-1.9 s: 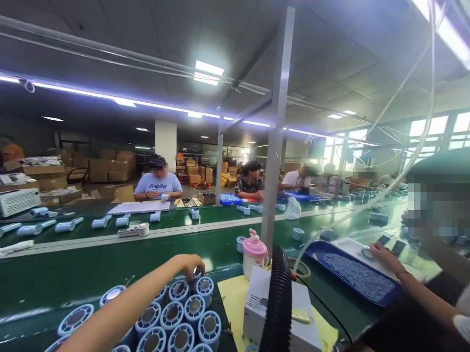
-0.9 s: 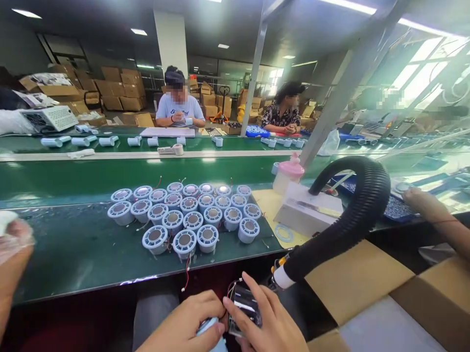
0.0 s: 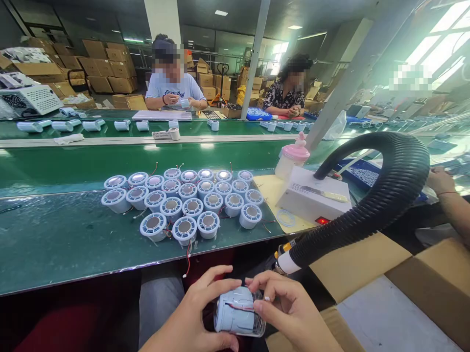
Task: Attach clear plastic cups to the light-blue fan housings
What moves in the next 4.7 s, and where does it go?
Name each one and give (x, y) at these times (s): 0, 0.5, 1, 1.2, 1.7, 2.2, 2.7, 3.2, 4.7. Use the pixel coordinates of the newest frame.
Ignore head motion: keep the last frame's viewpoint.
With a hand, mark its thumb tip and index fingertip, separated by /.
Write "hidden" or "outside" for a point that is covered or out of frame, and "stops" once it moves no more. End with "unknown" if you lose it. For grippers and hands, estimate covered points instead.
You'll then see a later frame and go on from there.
light-blue fan housing: (235, 311) (230, 320) (230, 338) (229, 340) (228, 347) (232, 350) (232, 347) (227, 344) hidden
clear plastic cup: (252, 313) (246, 323) (244, 337) (244, 339) (241, 346) (247, 351) (248, 348) (240, 347) hidden
left hand: outside/(239, 288) (228, 351)/(229, 281) outside/(232, 298) outside/(232, 301) outside/(234, 309) outside/(237, 314) outside/(240, 315) outside/(226, 296) (223, 157)/(219, 153)
right hand: (253, 298)/(269, 318) outside/(242, 309) outside/(250, 303) outside/(249, 306) (259, 344)/(245, 317) (255, 310)/(251, 325) (247, 298)/(226, 332) outside/(242, 324) unknown

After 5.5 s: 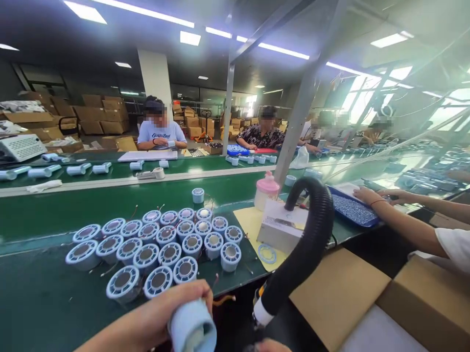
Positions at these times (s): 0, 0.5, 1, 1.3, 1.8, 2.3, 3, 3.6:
light-blue fan housing: (192, 328) outside outside outside outside outside outside outside
left hand: (206, 282)/(210, 306) outside outside/(206, 349) outside outside outside outside outside

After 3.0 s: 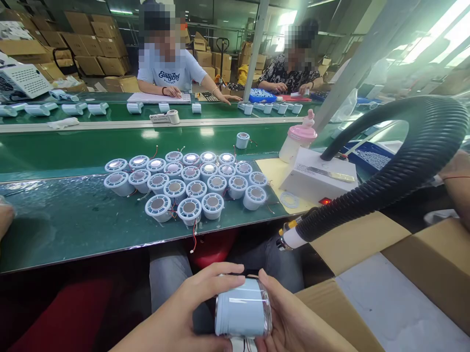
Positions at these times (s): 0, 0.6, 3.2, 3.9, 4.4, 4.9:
light-blue fan housing: (241, 307) (241, 305) (249, 134) stops
light-blue fan housing: (258, 180) (258, 180) hidden hidden (224, 297) (207, 287)
clear plastic cup: (255, 308) (255, 307) (249, 137) stops
clear plastic cup: hidden hidden hidden hidden (250, 277) (274, 279)
left hand: outside/(242, 280) outside/(234, 268) unknown
right hand: (251, 267)/(231, 309) (261, 338)/(249, 272) outside unknown

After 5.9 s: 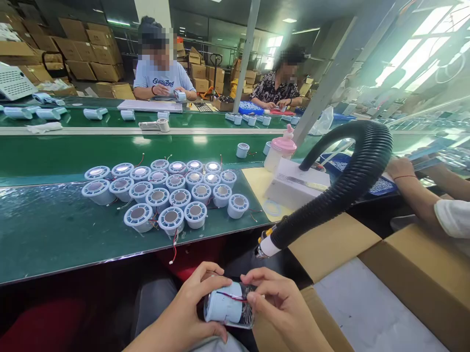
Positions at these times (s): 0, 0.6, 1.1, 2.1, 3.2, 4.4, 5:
light-blue fan housing: (224, 303) (247, 311) (236, 300) (238, 308) (245, 323) (17, 230) (27, 224)
light-blue fan housing: (171, 220) (171, 220) (171, 220) (171, 220) (171, 220) (171, 220) (167, 232)
clear plastic cup: (243, 307) (264, 314) (262, 307) (256, 311) (264, 326) hidden hidden
left hand: (232, 347)/(234, 287) (247, 345)/(243, 278) (233, 323)/(242, 282) (234, 343)/(233, 276) outside/(244, 290) (47, 221)/(13, 222) (158, 239)/(179, 225)
right hand: (246, 291)/(250, 315) (265, 330)/(263, 302) (270, 327)/(259, 297) (257, 346)/(251, 303) (275, 318)/(258, 298) unknown

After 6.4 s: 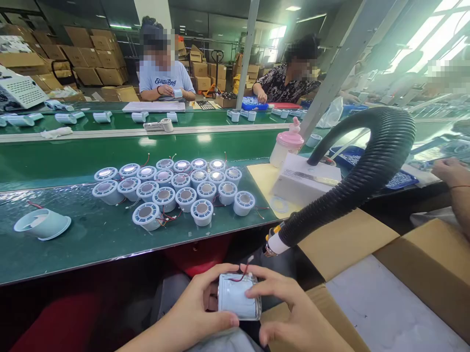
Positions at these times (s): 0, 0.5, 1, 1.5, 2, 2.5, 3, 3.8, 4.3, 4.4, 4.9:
light-blue fan housing: (236, 296) (244, 311) (247, 317) (247, 321) (248, 323) (245, 316) (253, 271) (249, 293) (248, 320) (247, 326) (249, 335)
clear plastic cup: (252, 298) (259, 312) (262, 319) (263, 323) (263, 326) (258, 321) (261, 280) (259, 300) (261, 325) (260, 332) (264, 340)
left hand: (239, 327)/(238, 271) outside/(239, 275) outside/(240, 280) outside/(244, 289) outside/(246, 296) (233, 351)/(236, 283) (255, 274)/(250, 237) (236, 319)/(243, 262) (223, 344)/(241, 284) (219, 341)/(240, 288) outside/(236, 294)
right hand: (252, 325)/(247, 297) (264, 349)/(255, 296) (276, 336)/(255, 293) (270, 298)/(260, 300) (264, 283)/(248, 306) (286, 331)/(252, 287) (253, 298)/(265, 268) (258, 336)/(262, 278) outside/(255, 287) outside/(256, 293) outside/(267, 317)

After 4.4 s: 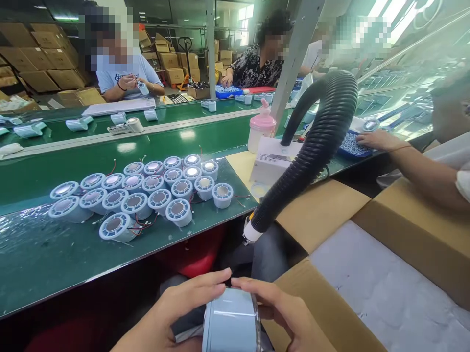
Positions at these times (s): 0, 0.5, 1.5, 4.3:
light-blue fan housing: (229, 323) (230, 332) (231, 324) (168, 148)
light-blue fan housing: (118, 227) (118, 227) (118, 227) (111, 253)
clear plastic cup: (245, 324) (247, 332) (243, 326) (169, 151)
left hand: (204, 344)/(220, 286) outside/(214, 294) outside/(226, 281) (122, 255)/(125, 235)
right hand: outside/(236, 287) outside/(244, 311) outside/(239, 297) unknown

